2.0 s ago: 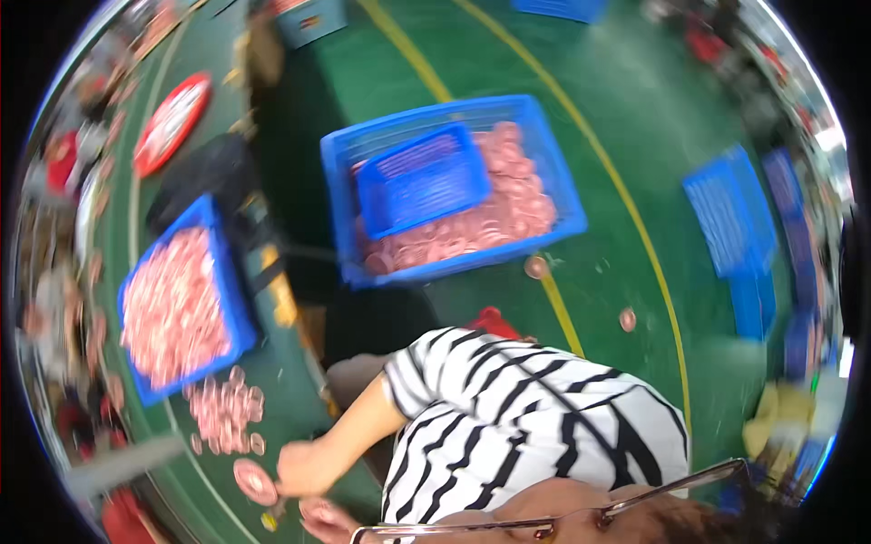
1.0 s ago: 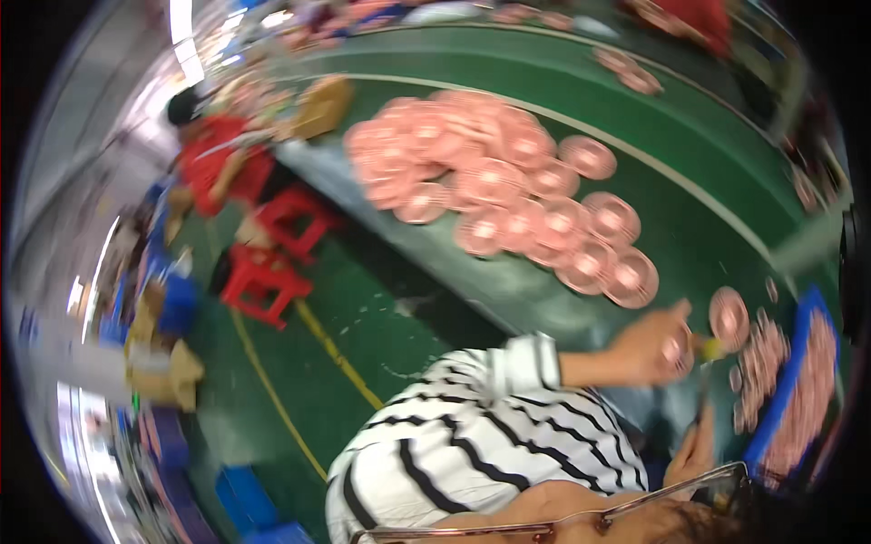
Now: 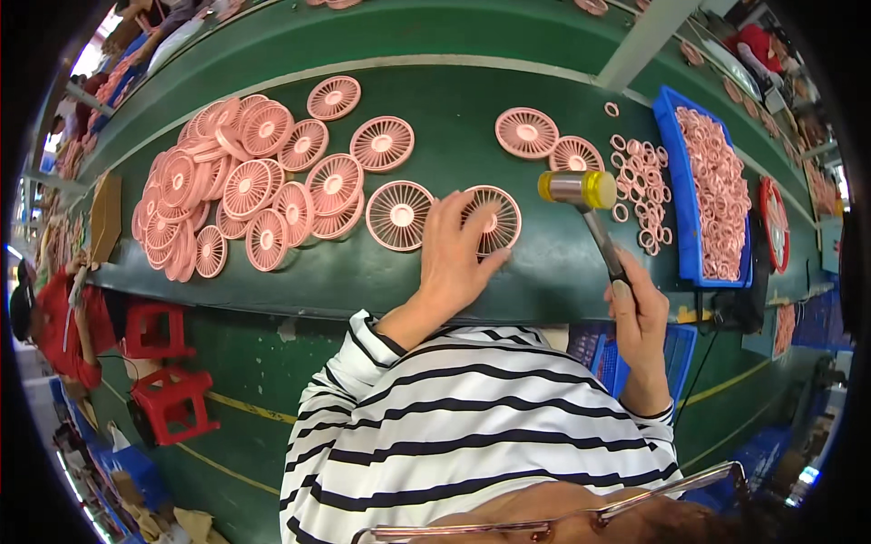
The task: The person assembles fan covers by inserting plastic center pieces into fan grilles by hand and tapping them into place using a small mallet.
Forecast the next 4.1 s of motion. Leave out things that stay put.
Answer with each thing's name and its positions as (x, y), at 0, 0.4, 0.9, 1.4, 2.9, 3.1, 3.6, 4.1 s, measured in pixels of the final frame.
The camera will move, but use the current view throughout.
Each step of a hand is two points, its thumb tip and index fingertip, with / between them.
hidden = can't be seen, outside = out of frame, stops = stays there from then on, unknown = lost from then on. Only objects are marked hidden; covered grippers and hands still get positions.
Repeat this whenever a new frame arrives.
small yellow-headed mallet: (596, 228) (539, 240) (538, 246) (526, 236) (511, 253) (508, 272) stops
pink fan grille: (487, 220) (494, 224) (563, 183) stops
pink fan grille: (401, 215) (401, 215) (432, 223) (449, 234) (505, 152) stops
pink fan grille: (382, 143) (382, 143) (382, 143) (382, 143) (451, 222) stops
left hand: (499, 253)/(493, 205) (508, 251)/(477, 172) (457, 246)/(453, 207) (476, 262)/(418, 182) (461, 249)/(442, 195) (384, 456)/(435, 438) outside unknown
right hand: (612, 284)/(610, 249) (571, 276)/(568, 239) (570, 284)/(564, 253) (536, 279)/(528, 244) (565, 255)/(559, 222) (737, 379)/(816, 220) (733, 405)/(808, 226) (688, 385)/(641, 65)

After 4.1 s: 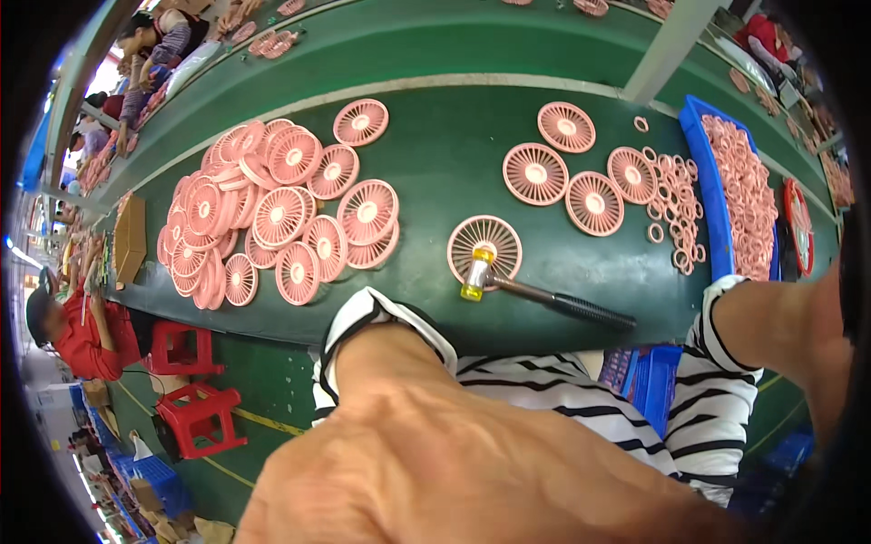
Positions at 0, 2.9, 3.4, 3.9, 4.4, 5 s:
small yellow-headed mallet: (542, 295) (542, 295) (525, 284) (532, 295) stops
pink fan grille: (566, 126) (566, 126) (566, 126) (566, 126) (561, 125) (525, 80)
pink fan grille: (631, 175) (631, 175) (631, 175) (631, 175) (620, 165) (588, 111)
pink fan grille: (595, 203) (595, 203) (595, 203) (594, 184) (583, 178) (547, 124)
pink fan grille: (535, 174) (535, 174) (535, 174) (535, 174) (530, 161) (485, 104)

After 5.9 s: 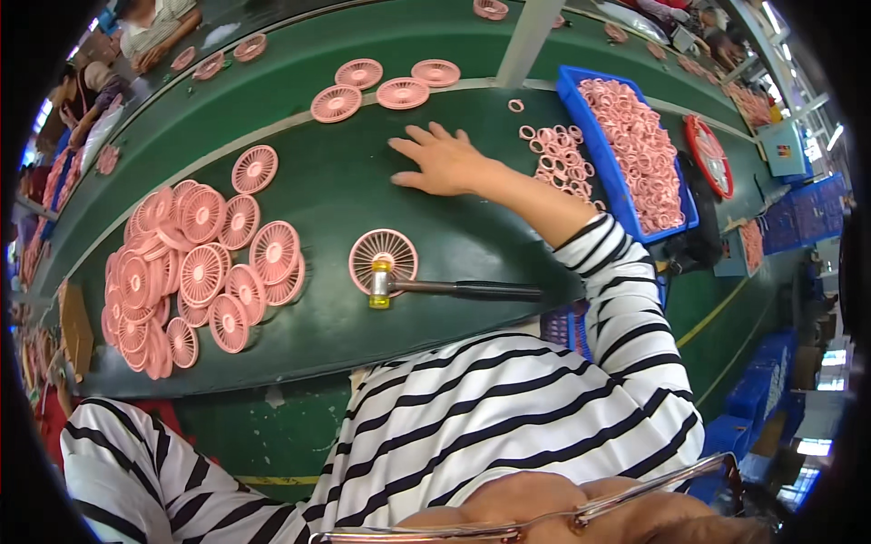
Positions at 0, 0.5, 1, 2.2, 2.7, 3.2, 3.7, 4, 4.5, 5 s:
small yellow-headed mallet: (449, 288) (449, 288) (435, 288) (470, 224) (480, 233) stops
pink fan grille: (336, 103) (329, 111) hidden hidden hidden hidden hidden hidden (227, 95) (227, 95)
pink fan grille: (382, 262) (382, 262) (382, 262) (403, 257) (416, 274) (417, 277) (415, 269) (408, 264) (423, 281) (450, 281)
left hand: (191, 355)/(168, 276) (231, 371)/(202, 333) (374, 319)/(340, 277) (412, 273)/(395, 244) (392, 260)/(406, 261) (397, 267)/(409, 265) (407, 281)/(405, 267) (415, 285)/(401, 267) (427, 294)/(411, 259) (449, 302)/(442, 265)
right hand: (398, 181)/(395, 141) (355, 154)/(344, 128) (466, 308)/(463, 279) (487, 229)/(483, 208) (430, 288)/(426, 276) (430, 296)/(434, 281) (422, 279)/(434, 274) (417, 270)/(426, 259) (442, 287)/(425, 251) (458, 290)/(453, 251)

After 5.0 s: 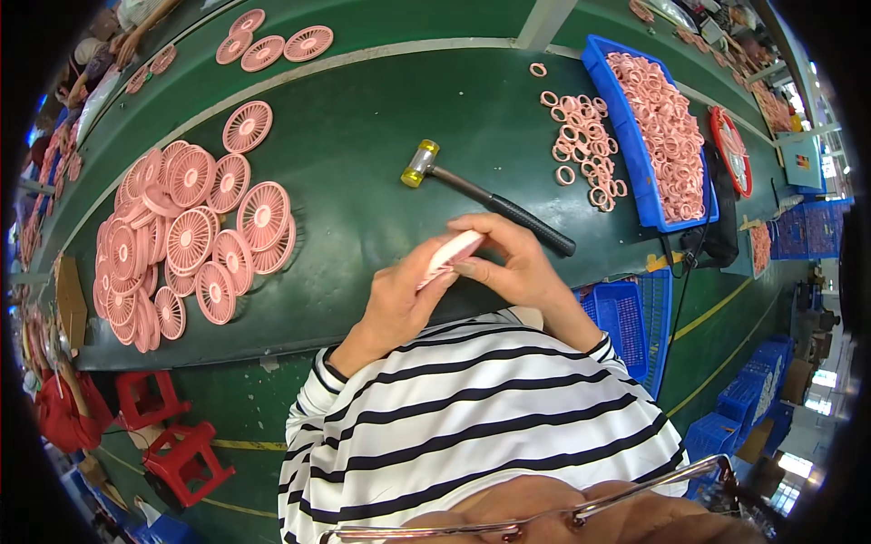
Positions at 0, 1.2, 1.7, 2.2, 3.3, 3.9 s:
small yellow-headed mallet: (487, 199) (477, 253) (482, 220) (506, 208) (531, 207) (531, 207)
pink fan grille: (450, 256) (403, 239) (405, 235) (409, 227) (226, 66) (226, 66)
pink fan grille: (246, 126) (246, 126) (246, 126) (246, 126) (369, 151) (431, 225)
small pale plastic center piece: hidden hidden hidden hidden (477, 219) (433, 229)
left hand: (448, 274)/(442, 233) (433, 256)/(381, 195) (437, 259)/(364, 190) (423, 249)/(384, 177) (359, 176)/(351, 158) (420, 248)/(405, 226)
right hand: (459, 262)/(455, 218) (512, 268)/(493, 238) (513, 250)/(498, 215) (528, 220)/(528, 199) (475, 238)/(482, 224) (432, 241)/(441, 237)

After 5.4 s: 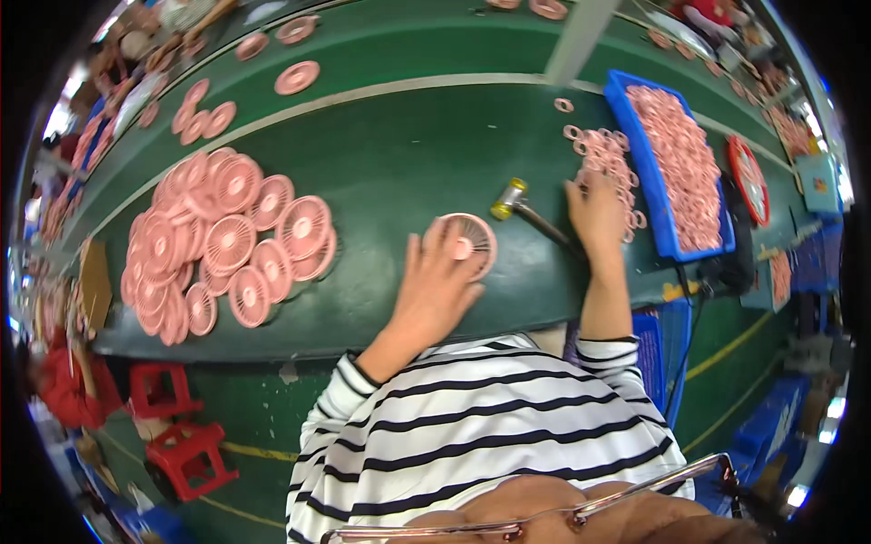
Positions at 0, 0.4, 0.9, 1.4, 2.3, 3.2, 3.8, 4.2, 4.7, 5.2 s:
pink fan grille: (463, 248) (465, 170) stops
pink fan grille: (302, 227) (311, 222) (311, 213) (458, 250) (460, 203) stops
pink fan grille: (313, 257) hidden hidden hidden (350, 261) (394, 205) (410, 268) (402, 234) stops
small pale plastic center piece: hidden (578, 196) (575, 188) (472, 255) hidden (421, 312) (439, 267) (436, 287) hidden hidden
left hand: (469, 283)/(476, 249) (365, 235)/(329, 202) (325, 216)/(312, 191) (413, 239)/(436, 221) (356, 288)/(342, 269) (412, 231)/(397, 194) (430, 297)/(397, 236) (370, 285)/(324, 249) (420, 199)/(399, 168) (479, 188)/(465, 164)
right hand: (571, 182)/(587, 181) (585, 191)/(587, 198) (572, 201)/(577, 200) (468, 271)/(479, 262) (422, 281)/(434, 279) (430, 322)/(436, 314) (446, 281)/(452, 272) (441, 301)/(444, 293) (390, 302)/(396, 292) (404, 292)/(407, 280)

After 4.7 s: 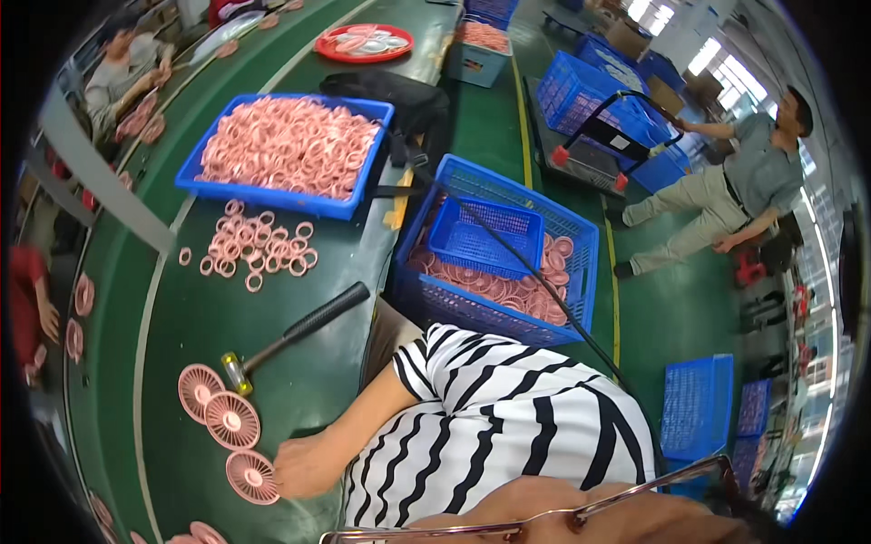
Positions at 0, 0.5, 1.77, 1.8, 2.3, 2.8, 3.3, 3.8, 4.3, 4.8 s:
pink fan grille: outside outside outside outside outside outside (276, 504) outside (245, 519) (245, 519)
small pale plastic center piece: hidden hidden (273, 484) (273, 482) (298, 474) (295, 488) (288, 494) (280, 463) (284, 465) (283, 483)
left hand: (230, 425)/(200, 429) (230, 378)/(210, 373) (259, 535)/outside (262, 535)/(243, 543) outside outside (287, 513)/(263, 501) (280, 543)/outside outside (274, 537)/outside
right hand: (307, 491)/(300, 482) (300, 480)/(292, 472) (288, 480)/(284, 472) (292, 483)/(287, 474) (313, 475)/(306, 471) (311, 490)/(301, 486) (303, 492)/(292, 494) (294, 464)/(286, 465) (296, 465)/(290, 464) (298, 483)/(291, 483)

